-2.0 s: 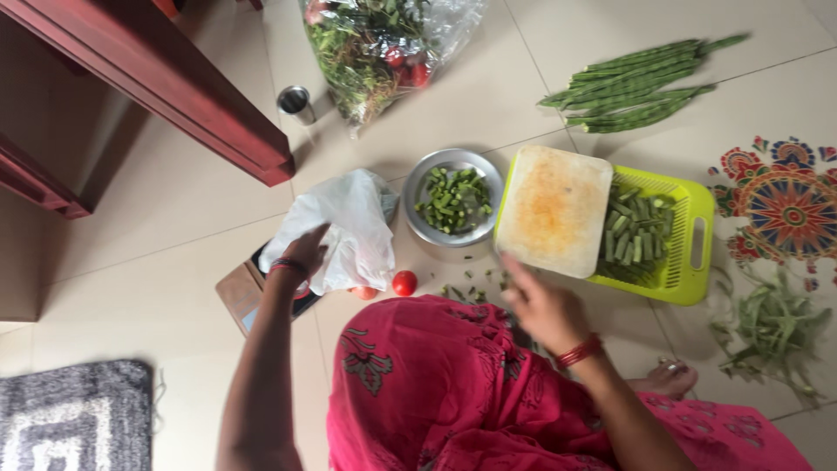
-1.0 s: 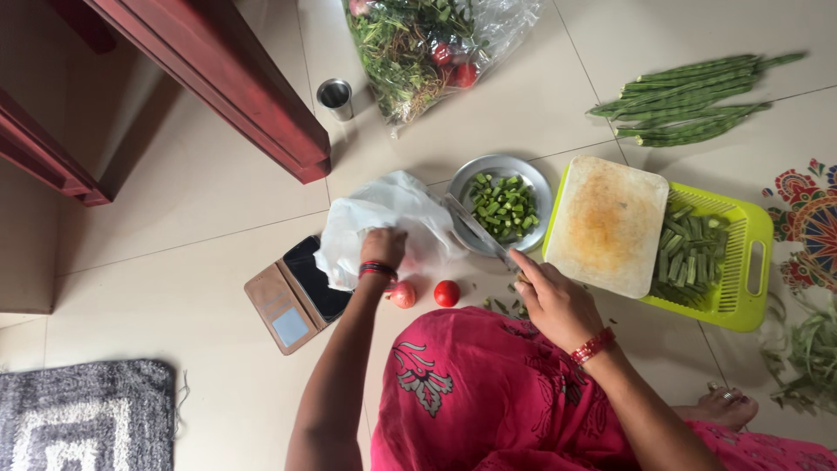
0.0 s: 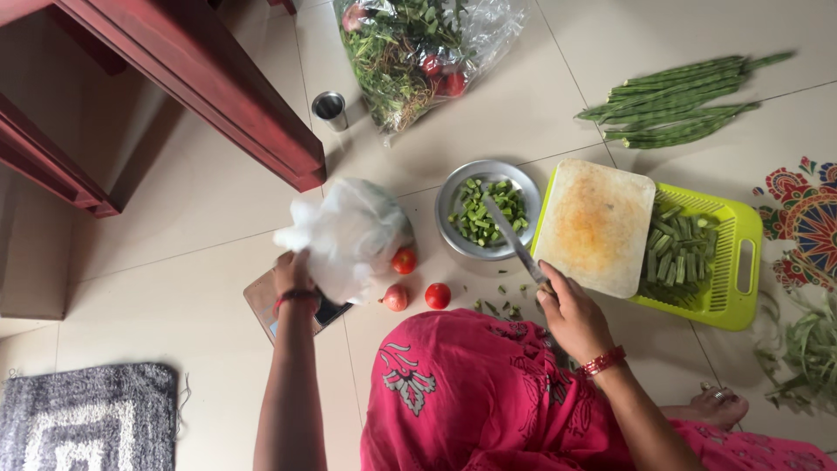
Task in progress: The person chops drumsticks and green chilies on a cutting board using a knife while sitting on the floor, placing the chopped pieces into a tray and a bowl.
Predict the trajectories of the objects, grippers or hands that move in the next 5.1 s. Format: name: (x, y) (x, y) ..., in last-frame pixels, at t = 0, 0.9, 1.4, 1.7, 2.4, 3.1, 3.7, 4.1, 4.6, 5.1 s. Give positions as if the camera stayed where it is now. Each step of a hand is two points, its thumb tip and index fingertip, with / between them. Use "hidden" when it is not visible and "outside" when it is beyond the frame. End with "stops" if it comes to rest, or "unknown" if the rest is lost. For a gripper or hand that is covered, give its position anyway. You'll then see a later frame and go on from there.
kitchen knife: (515, 242) (583, 278) (580, 281) (580, 279) (572, 281) (572, 282) (565, 282) (554, 285) (552, 286) (565, 283)
white plastic bag: (348, 239) (367, 232) (372, 200) (372, 191) (352, 229) (316, 232) (130, 265) (255, 358) (245, 342) (290, 328)
pile of green chilies: hidden hidden hidden (408, 238) (378, 232) stops
left hand: (308, 246)/(311, 252) (359, 176)/(358, 176) (310, 132)/(310, 130) (290, 128)/(290, 116) (322, 172)/(325, 160) (269, 199)/(260, 210) (38, 341)/(24, 346) (338, 351)/(335, 354) (315, 283)/(309, 281) (363, 284)/(360, 289)
right hand: (541, 295)/(543, 264) (604, 333)/(610, 307) (601, 337)/(606, 308) (603, 335)/(607, 306) (594, 336)/(600, 307) (593, 335)/(597, 307) (590, 333)/(593, 305) (584, 337)/(585, 310) (582, 334)/(582, 307) (574, 333)/(586, 309)

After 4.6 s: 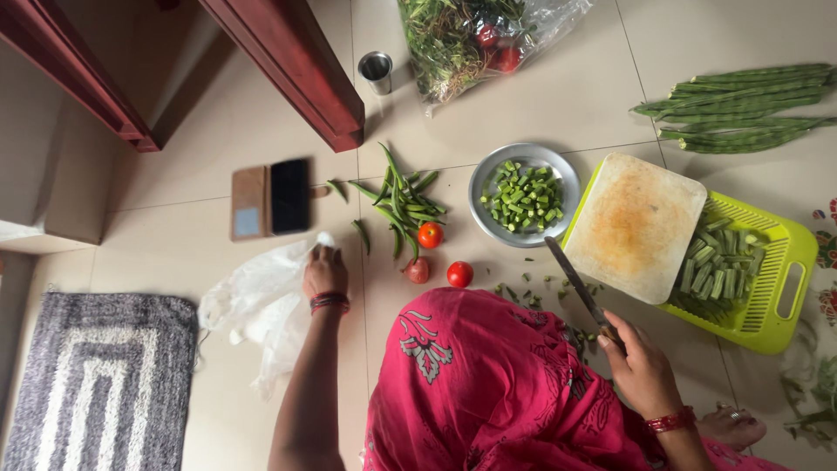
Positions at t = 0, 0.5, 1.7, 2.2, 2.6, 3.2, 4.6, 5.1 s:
kitchen knife: (578, 287) (593, 285) (658, 332) (538, 366) (571, 381) (707, 335) (638, 328) (626, 326)
white plastic bag: (264, 304) (305, 297) (557, 289) (561, 268) (459, 232) (289, 333) (307, 315) (307, 315)
single green chili: hidden hidden (605, 351) (575, 369) (553, 383) (633, 334) (618, 341) (608, 331)
left hand: (336, 255)/(331, 252) (384, 261)/(380, 266) (603, 376)/(597, 364) (526, 312)/(549, 313) (381, 286)/(417, 263) (421, 317)/(413, 299) (604, 345)/(621, 337) (600, 330)/(607, 322)
right hand: (603, 338)/(607, 312) (596, 336)/(612, 314) (621, 369)/(627, 355) (560, 389)/(563, 378) (568, 403)/(574, 396) (641, 367)/(649, 357) (632, 356)/(659, 352) (627, 352)/(646, 348)

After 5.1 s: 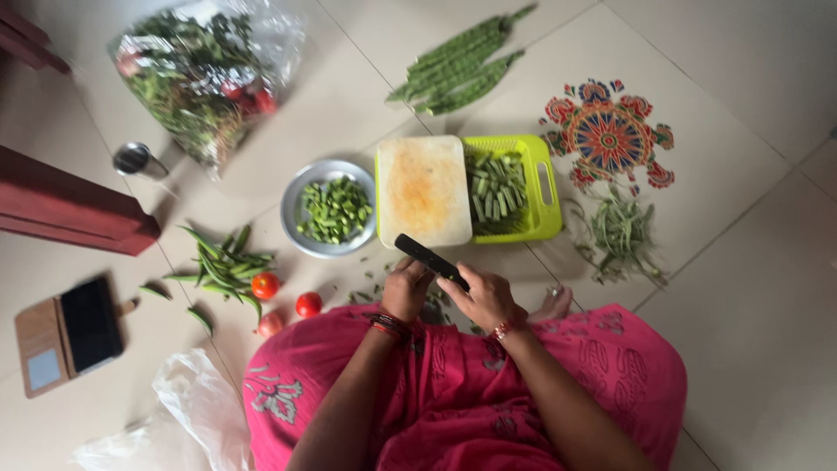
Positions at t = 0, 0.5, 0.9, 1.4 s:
kitchen knife: (433, 262) (446, 252) (454, 237) (434, 236)
single green chili: (430, 272) (406, 226) (422, 226) (424, 228)
left hand: (431, 274)/(431, 265) (403, 229)/(395, 222) (416, 227)/(414, 222) (419, 229)/(418, 225)
right hand: (441, 281)/(456, 270) (456, 279)/(474, 266) (468, 272)/(470, 251) (460, 280)/(448, 243)

